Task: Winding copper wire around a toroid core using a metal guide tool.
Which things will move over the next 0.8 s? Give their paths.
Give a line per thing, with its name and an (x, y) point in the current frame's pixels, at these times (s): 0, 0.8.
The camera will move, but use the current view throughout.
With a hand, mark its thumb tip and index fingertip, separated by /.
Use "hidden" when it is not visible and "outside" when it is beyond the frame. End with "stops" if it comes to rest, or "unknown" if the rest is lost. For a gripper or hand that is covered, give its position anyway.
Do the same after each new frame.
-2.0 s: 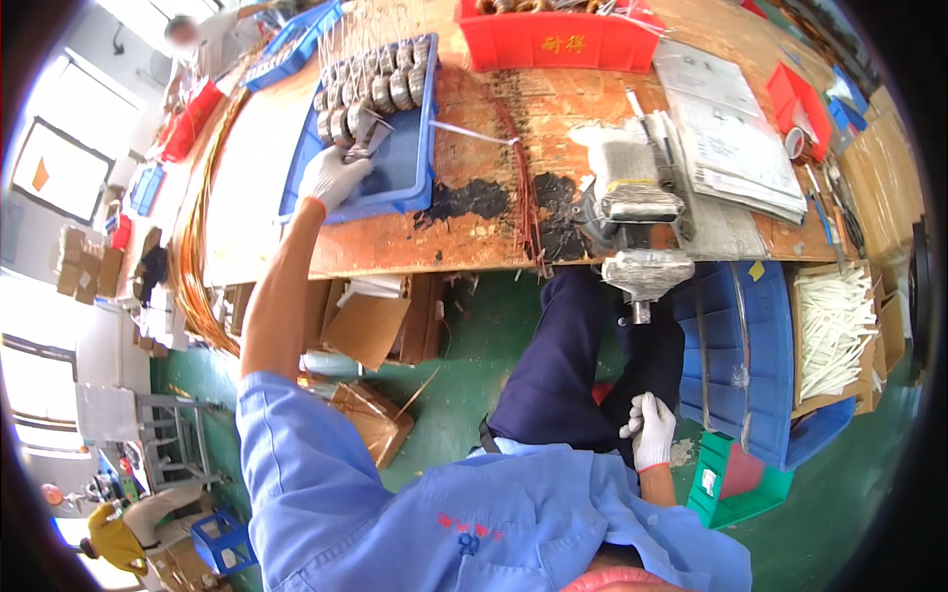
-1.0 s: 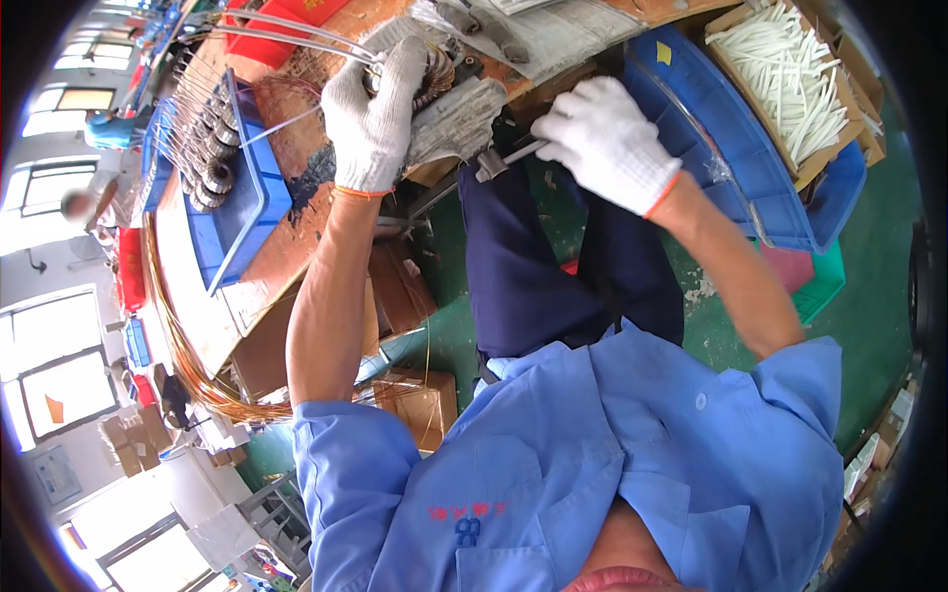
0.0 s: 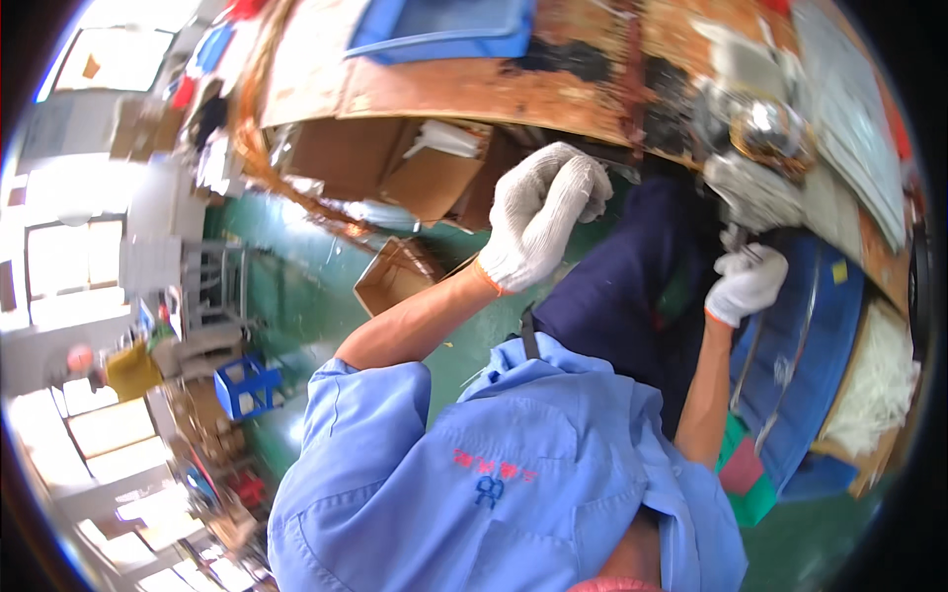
metal vise handle: (745, 255) (717, 277)
left hand: (573, 165)/(590, 194) (402, 77)/(471, 98)
right hand: (764, 254)/(758, 249) (500, 295)/(496, 278)

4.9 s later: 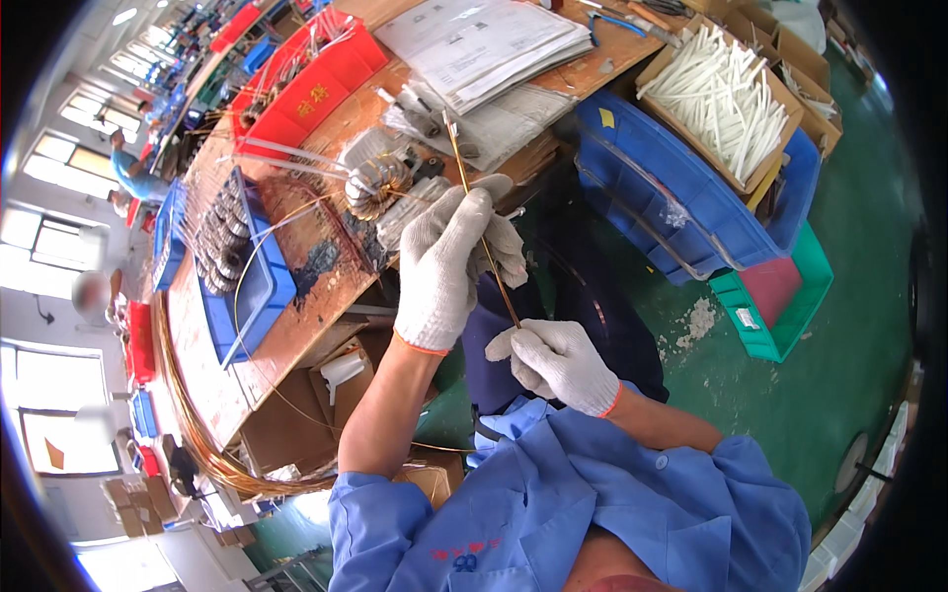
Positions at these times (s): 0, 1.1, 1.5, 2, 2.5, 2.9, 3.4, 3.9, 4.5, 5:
strand of copper wire: (493, 266) (542, 212) (457, 208) (430, 325) (371, 149) (362, 166) (443, 285) (483, 318) (460, 285) (462, 286)
metal hook tool with taped shaft: (437, 115) (437, 115) hidden hidden hidden hidden (441, 88) (631, 96) (453, 207) (438, 202)
left hand: (479, 196)/(504, 190) (393, 188)/(381, 161) (410, 186)/(388, 155) (419, 177)/(405, 160) (398, 196)/(404, 172) (377, 196)/(404, 187) (366, 181)/(389, 166) (360, 176)/(372, 159) (379, 94)/(387, 93) (340, 88)/(351, 92)
right hand: (514, 335)/(497, 360) (756, 419)/(764, 411) (503, 247)/(491, 229) (312, 220)/(315, 202) (243, 81)/(242, 72) (331, 104)/(319, 103) (463, 99)/(462, 76) (708, 134)/(708, 137) (495, 239)/(492, 215) (488, 237)/(483, 207)

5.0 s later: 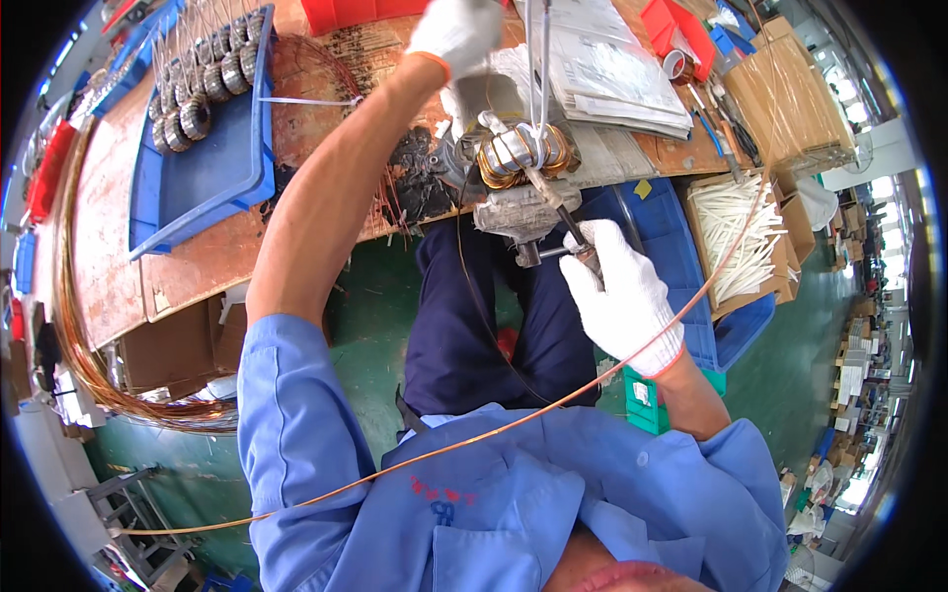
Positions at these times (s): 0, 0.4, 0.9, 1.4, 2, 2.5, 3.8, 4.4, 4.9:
strand of copper wire: (471, 281) (475, 309) (476, 339) (483, 332) (560, 312) (497, 361) (555, 275) (511, 432) (474, 334)
metal hook tool with taped shaft: (563, 215) (572, 247) (592, 335) (536, 305) (632, 439) (625, 397) (620, 427) (630, 487) (582, 355)
left hand: (482, 7)/(481, 17) (425, 164)/(436, 206) (451, 193)/(454, 248) (352, 184)/(398, 187) (380, 198)/(326, 152) (319, 123)/(384, 96) (56, 269)/(128, 192) (627, 258)/(615, 208) (290, 24)/(365, 4)
right hand: (570, 268)/(579, 237) (568, 297)/(577, 270) (587, 389)/(597, 362) (548, 306)/(572, 291) (595, 469)/(609, 464) (610, 420)/(607, 411) (613, 464)/(619, 456) (632, 513)/(640, 506) (589, 377)/(572, 377)

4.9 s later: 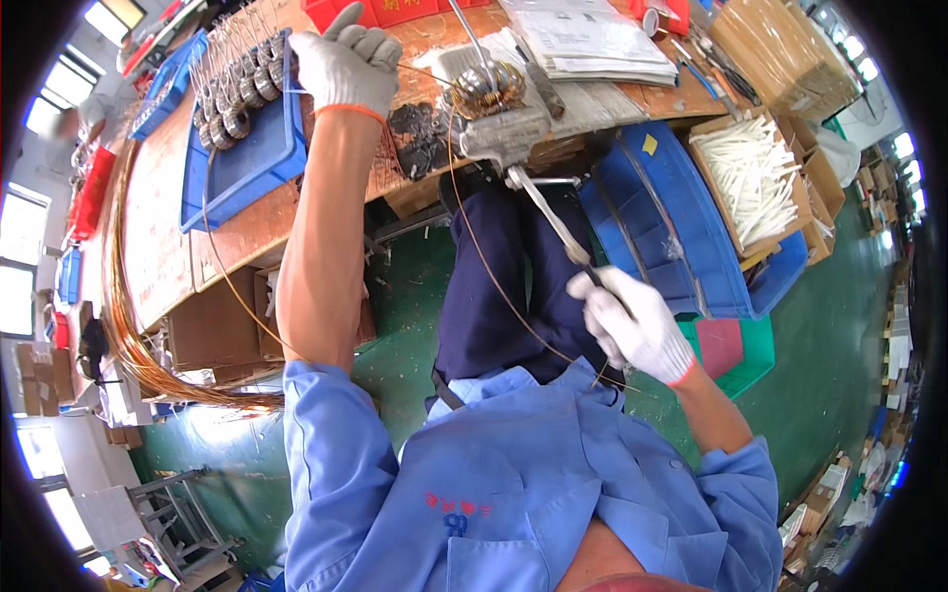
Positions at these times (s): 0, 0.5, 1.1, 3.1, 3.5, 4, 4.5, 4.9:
strand of copper wire: (489, 274) (485, 274) (526, 330) (504, 260) (526, 335) (536, 248) (456, 236) (494, 227)
metal hook tool with taped shaft: (575, 252) (546, 169) (612, 537) (581, 334) (601, 492) (565, 376) (494, 123) (590, 345)
left hand: (304, 28)/(358, 6) outside/(404, 4) (503, 75)/(455, 46) (365, 14)/(372, 41) (585, 9)/outside outside/(504, 44) outside/(435, 8) outside
right hand: (597, 292)/(583, 299) (565, 217)/(576, 223) (643, 543)/(638, 533) (599, 412)/(594, 397) (625, 520)/(620, 500) (604, 427)/(601, 422) (498, 144)/(479, 175) (612, 392)/(605, 414)

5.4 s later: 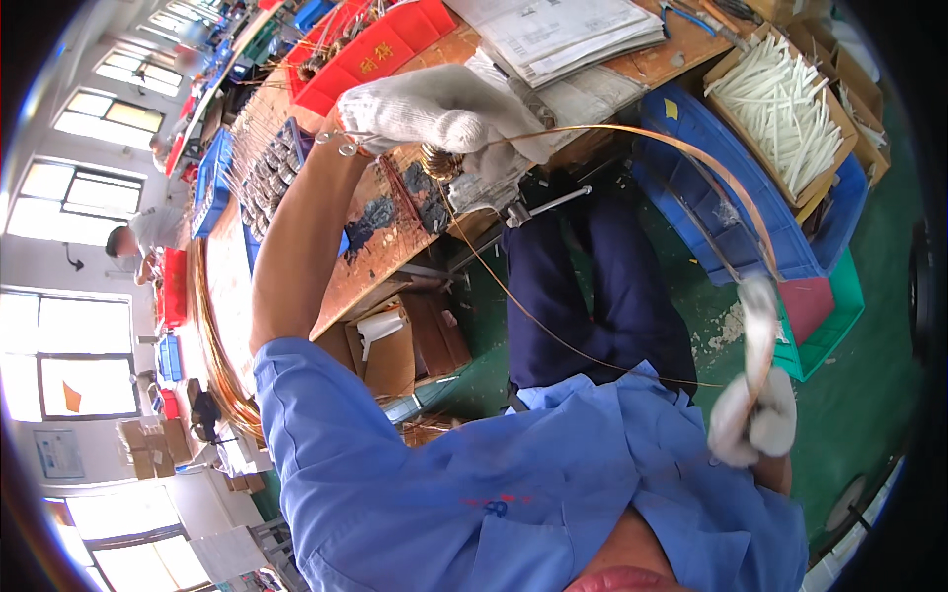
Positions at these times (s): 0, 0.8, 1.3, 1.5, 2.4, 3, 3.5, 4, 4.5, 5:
strand of copper wire: (592, 127) (504, 281) (506, 280) (498, 278) (487, 278) (485, 288) (398, 23) (504, 264) (410, 264) (464, 243)
metal hook tool with taped shaft: (757, 363) (589, 272) (594, 274) (587, 267) (567, 251) (565, 264) (539, 233) (651, 405) (498, 157) (580, 295)
left hand: (475, 136)/(524, 154) (348, 25)/(357, 110) outside/(361, 51) (382, 8)/(386, 45) (419, 16)/(419, 48) (405, 12)/(399, 41) (401, 9)/(428, 53) (505, 184)/(525, 123) (397, 67)/(411, 89) (494, 54)/(468, 72)
right hand: (749, 428)/(722, 442) (608, 318)/(605, 343) (604, 320)/(602, 343) (594, 314)/(593, 336) (580, 306)/(579, 329) (579, 328)/(581, 360) (534, 281)/(531, 321) (675, 434)/(671, 454) (473, 220)/(471, 256) (599, 348)/(602, 378)

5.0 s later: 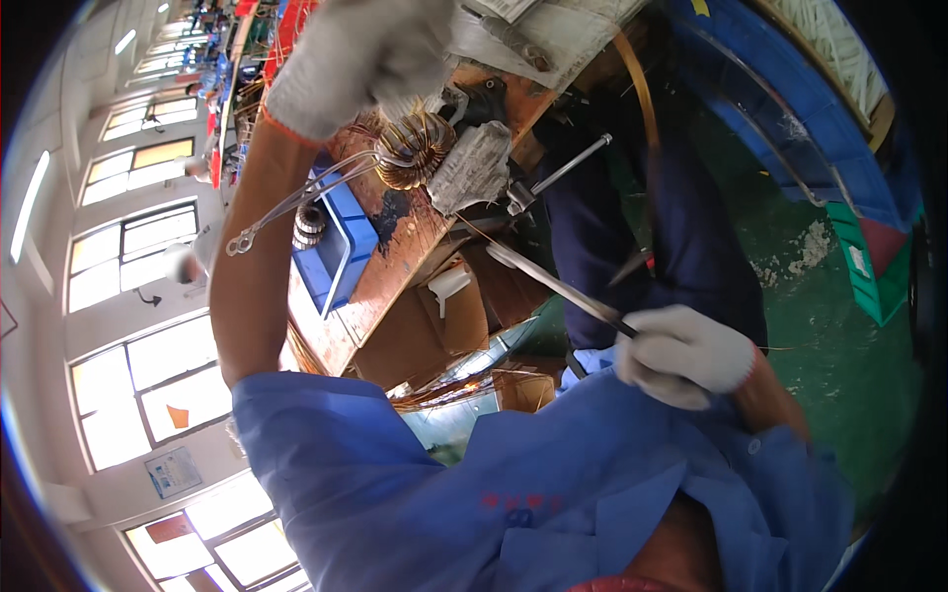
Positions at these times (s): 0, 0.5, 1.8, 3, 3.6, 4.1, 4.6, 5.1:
toroid core with white leads: (413, 149) (413, 149) (418, 115) (426, 121) (421, 129) (429, 126) stops
strand of copper wire: (477, 231) (505, 190) (535, 255) (510, 245) (560, 54) (579, 71) (583, 71) (510, 279)
metal hook tool with taped shaft: (595, 308) (628, 323) outside stops
metal vise handle: (569, 164) (569, 164) (569, 164) (528, 172) (521, 203) (549, 202) (548, 201) (541, 197)
left hand: (424, 16)/(406, 49) (436, 34)/(452, 22) (466, 117)/(428, 84) (481, 120)/(452, 96) (491, 122)/(452, 95) (489, 119)/(456, 85) (483, 117)/(451, 86) (481, 118)/(448, 86)
right hand: (633, 348)/(637, 380) (665, 379)/(664, 418) outside (614, 55)/(621, 116) (528, 206)/(522, 209) (565, 205)/(563, 186) (543, 256)/(541, 248) (536, 208)/(545, 187)

